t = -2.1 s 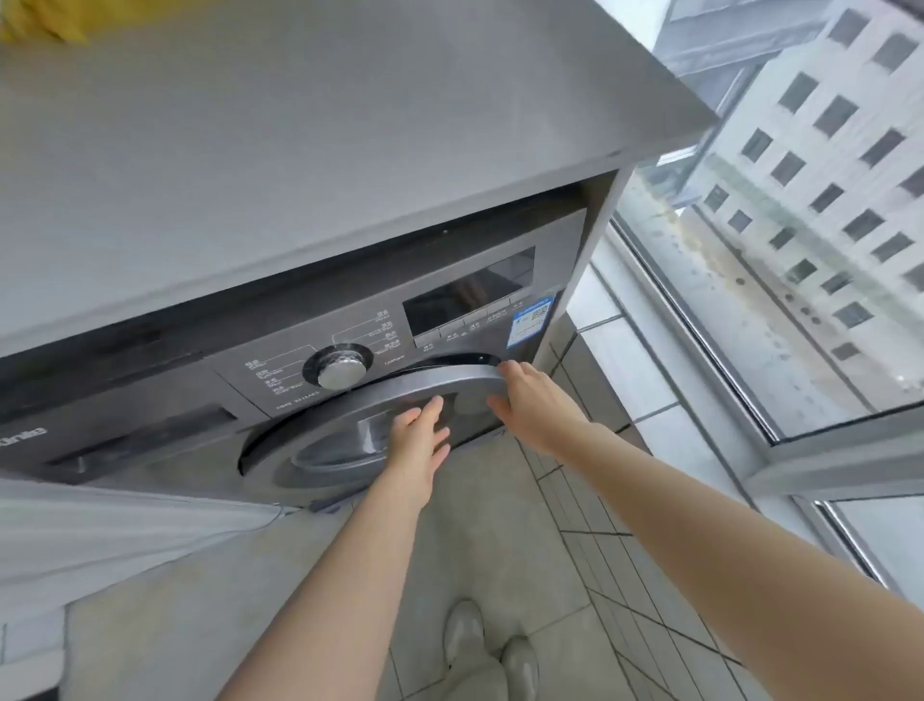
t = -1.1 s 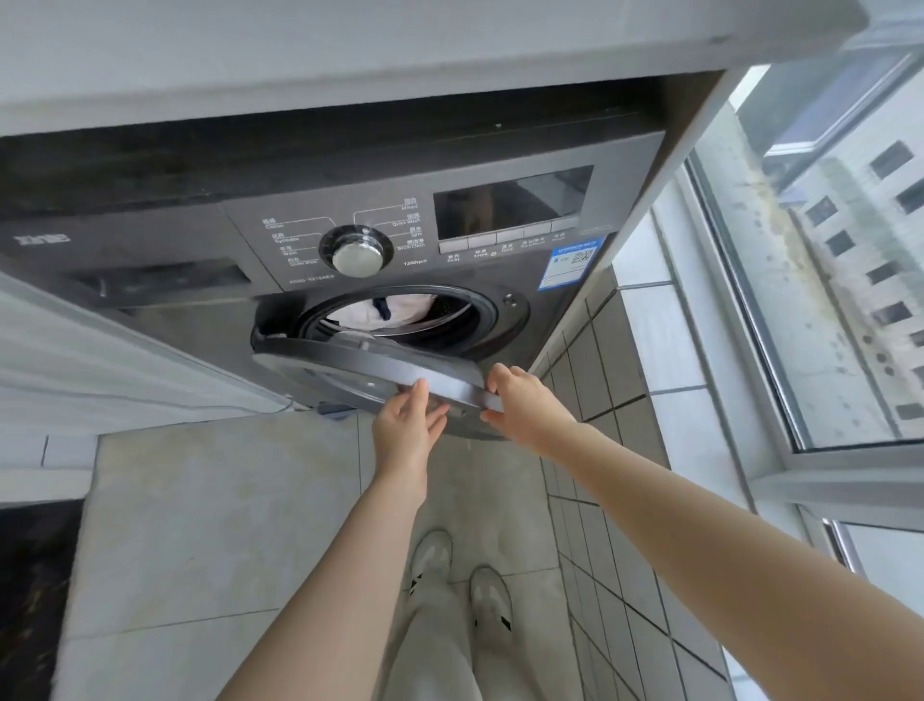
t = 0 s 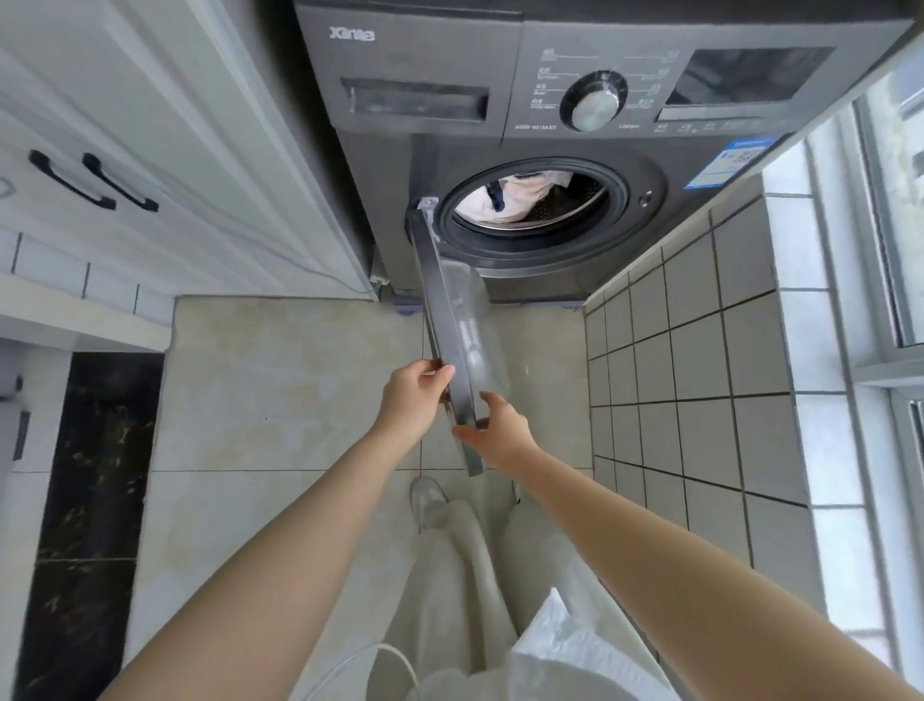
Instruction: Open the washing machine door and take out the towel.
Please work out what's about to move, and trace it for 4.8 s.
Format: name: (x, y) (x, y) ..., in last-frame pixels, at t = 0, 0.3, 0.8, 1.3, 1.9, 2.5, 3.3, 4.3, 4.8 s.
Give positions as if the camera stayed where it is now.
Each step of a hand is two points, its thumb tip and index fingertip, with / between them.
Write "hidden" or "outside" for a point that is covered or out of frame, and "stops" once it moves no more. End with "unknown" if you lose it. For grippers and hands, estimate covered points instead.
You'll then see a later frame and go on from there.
round washing machine door: (455, 335) (420, 343) (397, 342) (389, 341) stops
pink towel with navy trim: (508, 198) (508, 198) (508, 198) (508, 198) (508, 198) (506, 177) (541, 205) (541, 236) (556, 230)
left hand: (449, 368)/(451, 372) (389, 370)/(387, 372) (350, 359)/(341, 340) (472, 301)/(473, 277) (501, 245)/(498, 228) (484, 213)/(492, 170) (527, 247)/(537, 216) (517, 302)/(529, 295) (516, 278)/(526, 226)
right hand: (455, 426)/(480, 400) (376, 428)/(413, 415) (396, 415)/(410, 406) (554, 331)/(552, 327) (534, 227)/(537, 218) (526, 176)/(528, 158) (559, 246)/(560, 249) (563, 239)/(545, 212) (593, 242)/(568, 239)

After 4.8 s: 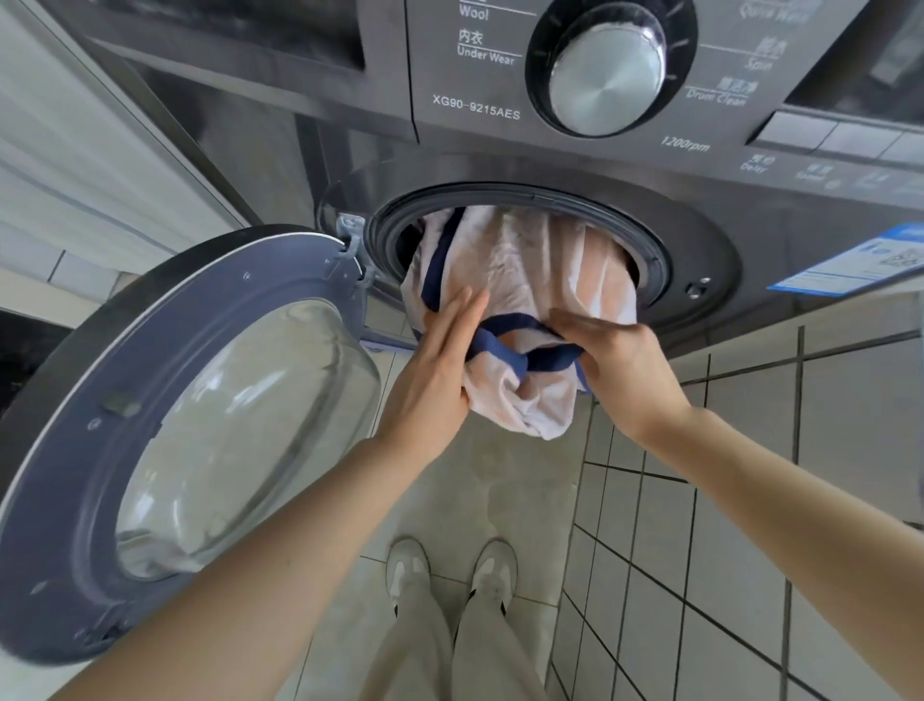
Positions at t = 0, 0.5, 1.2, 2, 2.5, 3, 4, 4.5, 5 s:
pink towel with navy trim: (520, 311) (530, 346) (518, 356) (532, 353) (525, 349) (526, 355) (482, 357) (482, 348) (506, 351)
left hand: (449, 369)/(478, 292) (488, 414)/(510, 401) (464, 405)/(486, 405) (495, 384)/(504, 389) (501, 380)/(470, 334) (494, 405)/(500, 343) (413, 391)/(451, 396) (476, 403)/(483, 420) (462, 368)/(478, 330)
right hand: (583, 345)/(546, 328) (582, 460)/(541, 428) (577, 345)/(580, 361) (499, 452)/(551, 399) (532, 451)/(534, 433) (508, 513)/(481, 452) (566, 453)/(530, 426) (501, 384)/(447, 360) (527, 398)/(493, 397)

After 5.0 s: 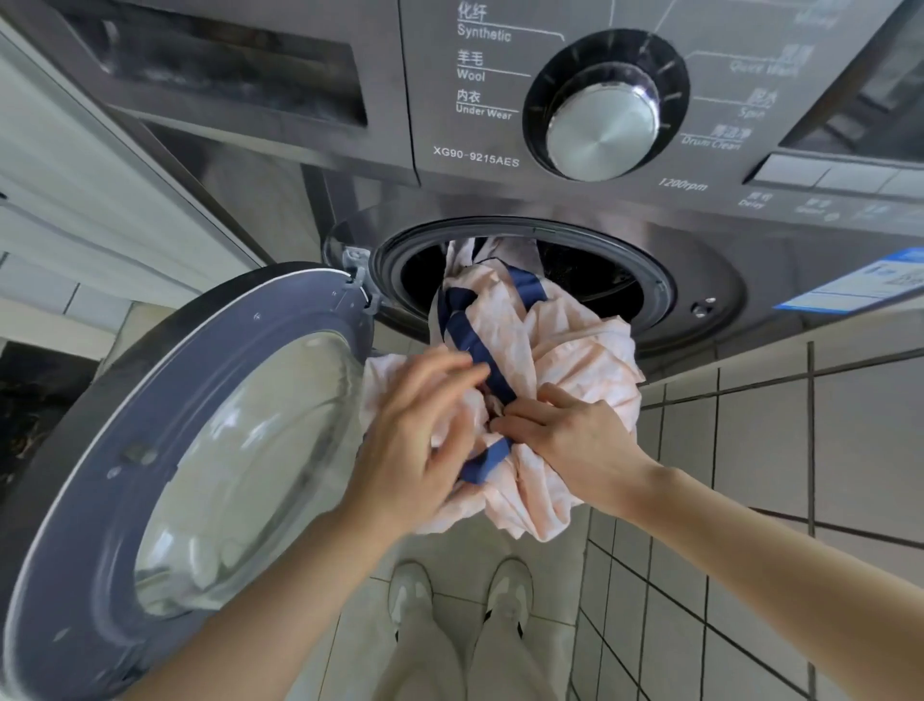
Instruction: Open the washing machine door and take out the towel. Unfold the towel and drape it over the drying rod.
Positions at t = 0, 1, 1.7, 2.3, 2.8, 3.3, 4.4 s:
pink towel with navy trim: (513, 390) (499, 500) outside hidden hidden hidden hidden
left hand: (470, 403)/(484, 362) (482, 431)/(531, 412) outside unknown
right hand: (535, 424)/(502, 424) (540, 563)/(504, 548) outside unknown

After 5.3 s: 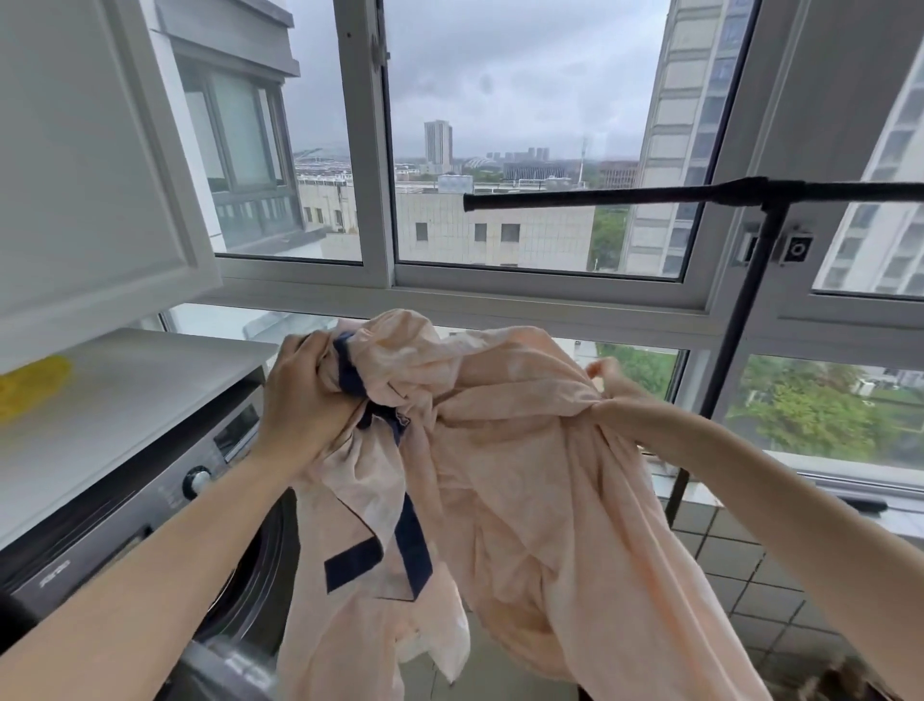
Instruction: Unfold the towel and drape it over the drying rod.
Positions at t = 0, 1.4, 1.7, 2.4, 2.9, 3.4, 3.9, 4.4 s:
pink towel with navy trim: (484, 499) (429, 415) (413, 436) (380, 483) (420, 467) (411, 411) (417, 333) (398, 316)
right hand: (566, 419)/(573, 384) (506, 274)/(536, 285) (558, 309)/(545, 306) (393, 406)/(369, 372) (468, 356)/(423, 321) (493, 245)/(497, 249) (477, 57)/(481, 66) (438, 83)/(438, 86)

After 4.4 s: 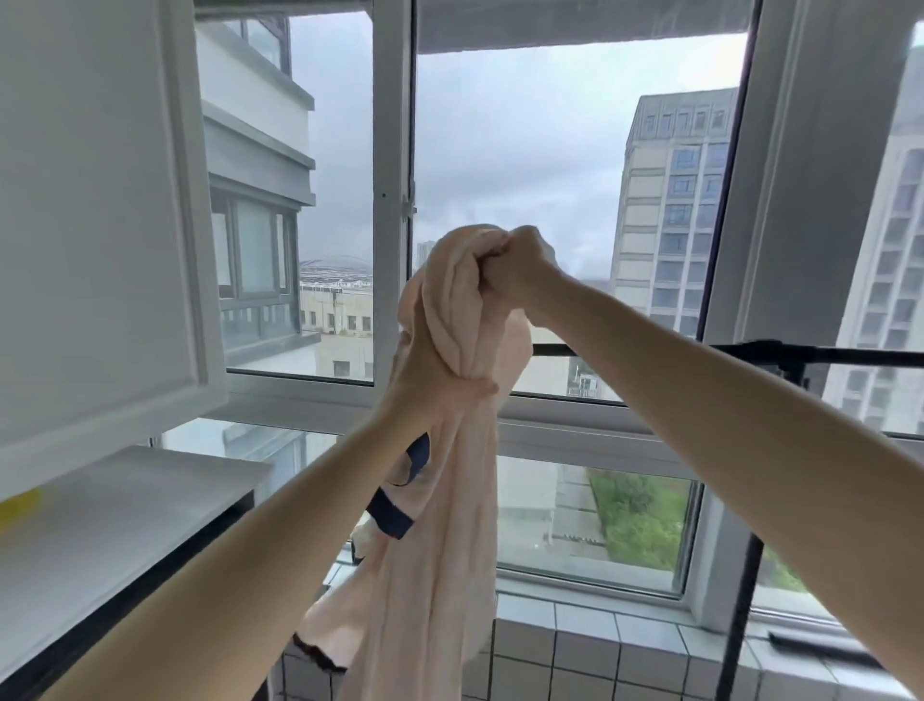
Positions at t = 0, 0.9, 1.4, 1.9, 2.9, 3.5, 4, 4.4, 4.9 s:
pink towel with navy trim: (440, 470) (472, 386) (422, 383) (508, 369) (544, 475) (587, 445) (599, 427) (589, 422) (640, 432)
left hand: (507, 375)/(450, 295) (457, 199)/(454, 189) (365, 240)/(355, 218) (460, 230)/(439, 227) (506, 397)/(506, 382) (528, 275)/(535, 282) (535, 308)/(519, 328) (511, 291)/(503, 302) (588, 266)/(592, 269)
right hand: (490, 260)/(489, 262) (428, 427)/(465, 397) (449, 380)/(455, 386) (595, 252)/(589, 263) (598, 346)/(629, 336) (705, 281)/(701, 285) (675, 252)/(674, 246) (676, 242)/(667, 224) (777, 278)/(794, 281)

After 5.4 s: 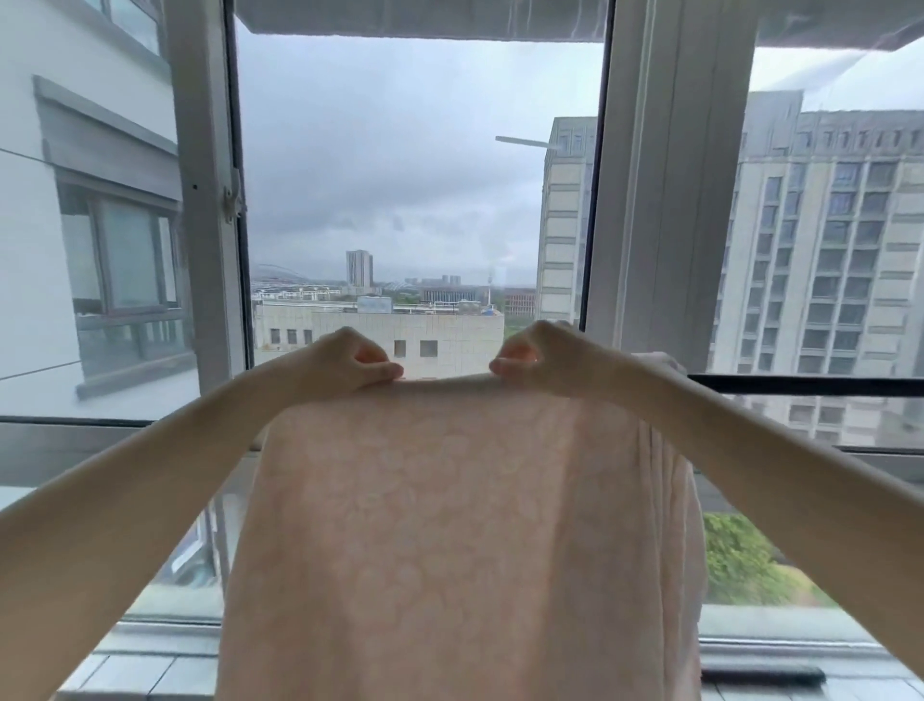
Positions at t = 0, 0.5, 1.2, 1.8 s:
left hand: (399, 372)/(368, 392) (279, 457)/(280, 458) (401, 296)/(401, 302) (347, 371)/(317, 392)
right hand: (494, 368)/(507, 379) (358, 386)/(360, 385) (525, 284)/(521, 296) (585, 367)/(581, 362)

